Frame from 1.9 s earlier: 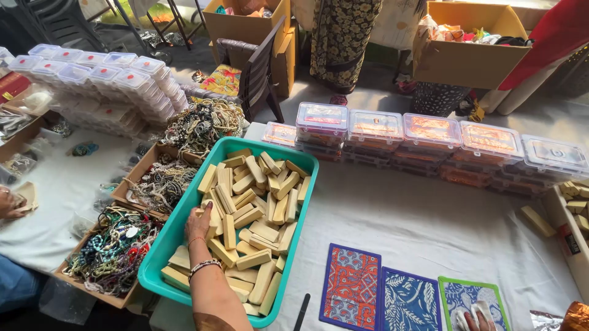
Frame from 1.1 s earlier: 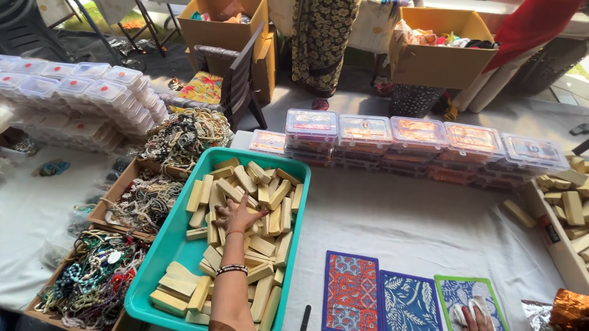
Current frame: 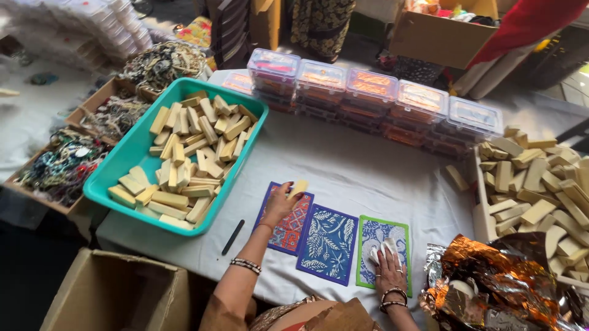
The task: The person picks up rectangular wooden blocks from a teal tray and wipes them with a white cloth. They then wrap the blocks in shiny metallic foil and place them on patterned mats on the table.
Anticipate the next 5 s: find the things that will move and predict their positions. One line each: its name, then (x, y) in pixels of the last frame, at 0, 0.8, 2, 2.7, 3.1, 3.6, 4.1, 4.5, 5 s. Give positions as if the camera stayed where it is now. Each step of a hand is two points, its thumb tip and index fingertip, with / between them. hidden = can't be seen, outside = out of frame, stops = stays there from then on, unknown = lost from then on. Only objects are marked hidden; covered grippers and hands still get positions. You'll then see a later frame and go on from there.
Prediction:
white cloth: (382, 250) (382, 250) (390, 244) (383, 242) (370, 239) (385, 232) (393, 236) (394, 232) (375, 238)
rectangular wooden block: (297, 189) (328, 217) stops
rectangular wooden block: hidden hidden (292, 178) (366, 234) (359, 237) (349, 242) (356, 239) (364, 250) (361, 236)
left hand: (297, 192)/(287, 184) (202, 159)/(171, 143) (287, 188)/(285, 191) (364, 247)/(362, 245) (355, 250)/(357, 221) (356, 236)/(355, 239) (354, 233)/(356, 243) (362, 238)/(365, 247) (366, 244)/(362, 217)
right hand: (377, 268)/(378, 251) (384, 269)/(388, 251) (384, 252)/(385, 239) (391, 231)/(382, 230) (367, 235)/(365, 229) (380, 233)/(380, 227) (387, 231)/(379, 231) (394, 228)/(385, 235) (367, 236)/(365, 237)

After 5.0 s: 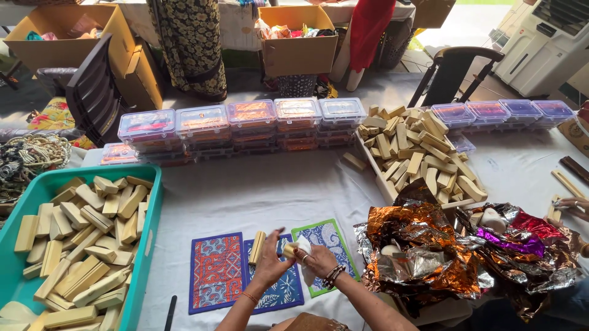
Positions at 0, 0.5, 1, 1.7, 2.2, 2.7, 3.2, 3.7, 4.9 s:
white cloth: (303, 246) (307, 240) (313, 242) (305, 225) (307, 227) (300, 243) (309, 222) (314, 226) (299, 245)
rectangular wooden block: (291, 250) (294, 256) (291, 244) (296, 257) (297, 257) (289, 247) (295, 258) (296, 261) (290, 259)
left hand: (297, 256)/(283, 233) (305, 262)/(299, 257) (300, 259)/(292, 247) (302, 275)/(293, 267) (302, 273)/(292, 264) (297, 273)/(287, 257) (298, 275)/(294, 258) (301, 279)/(297, 261) (301, 264)/(293, 249)
right hand: (297, 247)/(298, 248) (299, 239)/(303, 237) (315, 227)/(308, 235) (296, 240)/(299, 239) (305, 231)/(308, 233) (292, 253)/(292, 251) (305, 239)/(307, 236) (307, 234)/(307, 238) (296, 259)/(302, 258)

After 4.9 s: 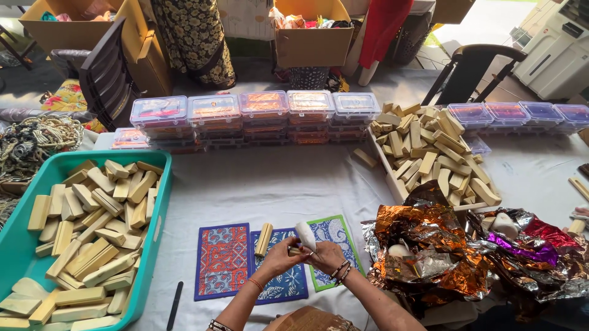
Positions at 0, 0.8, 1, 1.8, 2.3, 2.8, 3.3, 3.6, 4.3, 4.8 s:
white cloth: (306, 236) (316, 230) (325, 233) (308, 219) (307, 230) (311, 246) (301, 233) (320, 220) (307, 234) (292, 242)
rectangular wooden block: (263, 239) (263, 239) (263, 239) (263, 239) (263, 239) (264, 233) (291, 242) (311, 249) (304, 256) (305, 255)
rectangular wooden block: (296, 250) (306, 252) (303, 240) (303, 250) (302, 257) (281, 243) stops
left hand: (307, 255)/(299, 240) (303, 249)/(304, 263) (299, 245)/(300, 256) (307, 265)/(301, 254) (306, 273)/(304, 258) (271, 247)/(261, 232) (286, 240)/(288, 241) (303, 246)/(309, 252) (306, 265)/(298, 244) (296, 242)/(303, 246)
right hand: (302, 250)/(308, 250) (312, 235)/(312, 236) (319, 227)/(313, 237) (306, 235)/(308, 233) (305, 239)/(307, 238) (323, 260)/(323, 240) (311, 244)/(310, 232) (321, 226)/(320, 228) (307, 241)/(311, 246) (295, 244)/(296, 233)

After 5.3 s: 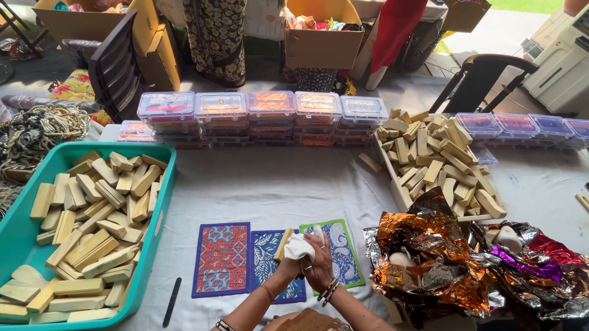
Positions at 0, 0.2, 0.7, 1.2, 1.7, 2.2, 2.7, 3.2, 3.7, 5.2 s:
white cloth: (299, 246) (326, 220) (314, 233) (322, 222) (308, 238) (317, 230) (314, 230) (299, 248) (325, 239) (318, 234)
rectangular wooden block: (310, 254) (310, 254) (300, 242) (314, 254) (309, 257) (305, 233) (306, 259) (287, 246) (271, 235) (272, 248)
left hand: (303, 245)/(308, 245) (305, 247)/(312, 251) (300, 239)/(295, 229) (319, 266)/(310, 258) (315, 268)/(312, 263) (312, 260)/(302, 246) (305, 270)/(302, 252) (311, 268)/(310, 253) (279, 244)/(269, 232) (317, 265)/(308, 247)
right hand: (306, 244)/(305, 235) (324, 226)/(320, 227) (309, 241)/(306, 240) (316, 229)/(320, 234) (312, 242)/(314, 237) (309, 239)/(303, 238) (307, 243)/(310, 247) (298, 254)/(300, 247) (327, 257)/(332, 239) (315, 239)/(311, 242)

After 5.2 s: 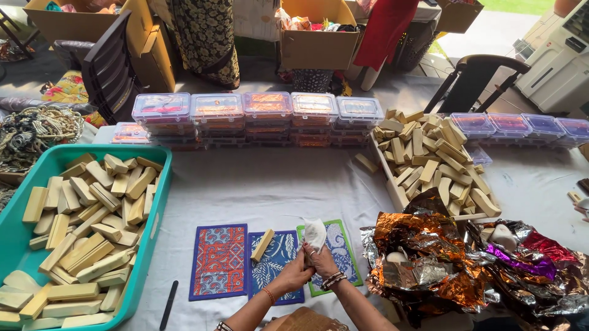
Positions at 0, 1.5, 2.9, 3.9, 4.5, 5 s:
white cloth: (315, 234) (326, 239) (324, 235) (305, 238) (326, 240) (327, 239)
rectangular wooden block: (262, 246) (262, 246) (262, 246) (262, 246) (278, 240) (278, 240)
rectangular wooden block: hidden (292, 253) (308, 239) hidden (286, 244) (287, 241)
left hand: (314, 265)/(305, 248) (294, 260)/(286, 252) (312, 253)/(311, 239) (309, 262)/(305, 254) (284, 254)/(275, 244) (286, 255)/(278, 251)
right hand: (312, 239)/(308, 242) (327, 250)/(332, 240) (328, 230)/(320, 237) (308, 248)/(308, 238) (335, 257)/(334, 242) (338, 253)/(332, 241)

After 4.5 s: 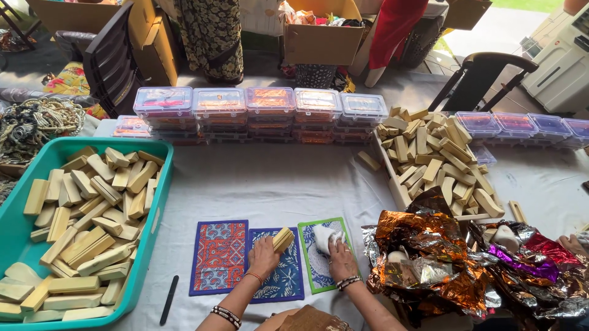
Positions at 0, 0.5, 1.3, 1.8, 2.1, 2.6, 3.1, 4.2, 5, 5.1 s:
white cloth: (325, 238) (326, 236) (328, 211) (328, 215) (314, 242) (306, 237) (294, 239) (289, 241) (297, 239) (302, 241)
rectangular wooden block: (279, 239) (278, 239) (301, 240) (306, 247) (299, 243) (279, 235) (280, 228) (272, 251) (287, 250) (289, 249)
rectangular wooden block: (285, 242) (286, 239) (314, 247) (319, 251) (312, 230) (301, 252) (316, 239) hidden (305, 264) (307, 264)
left hand: (283, 252)/(274, 242) (285, 252)/(277, 248) (307, 249)/(308, 253) (313, 253)/(315, 251) (306, 254)/(305, 243) (297, 245)/(292, 238) (297, 244)/(293, 241) (297, 241)/(299, 241) (298, 255)/(293, 241) (299, 255)/(292, 248)
right hand: (334, 255)/(333, 240) (337, 251)/(332, 239) (329, 220)/(324, 216) (332, 221)/(326, 219) (313, 239)/(309, 236) (306, 242)/(307, 242) (305, 246)/(312, 232) (301, 249)/(301, 232) (299, 251)/(297, 250) (301, 249)/(302, 251)

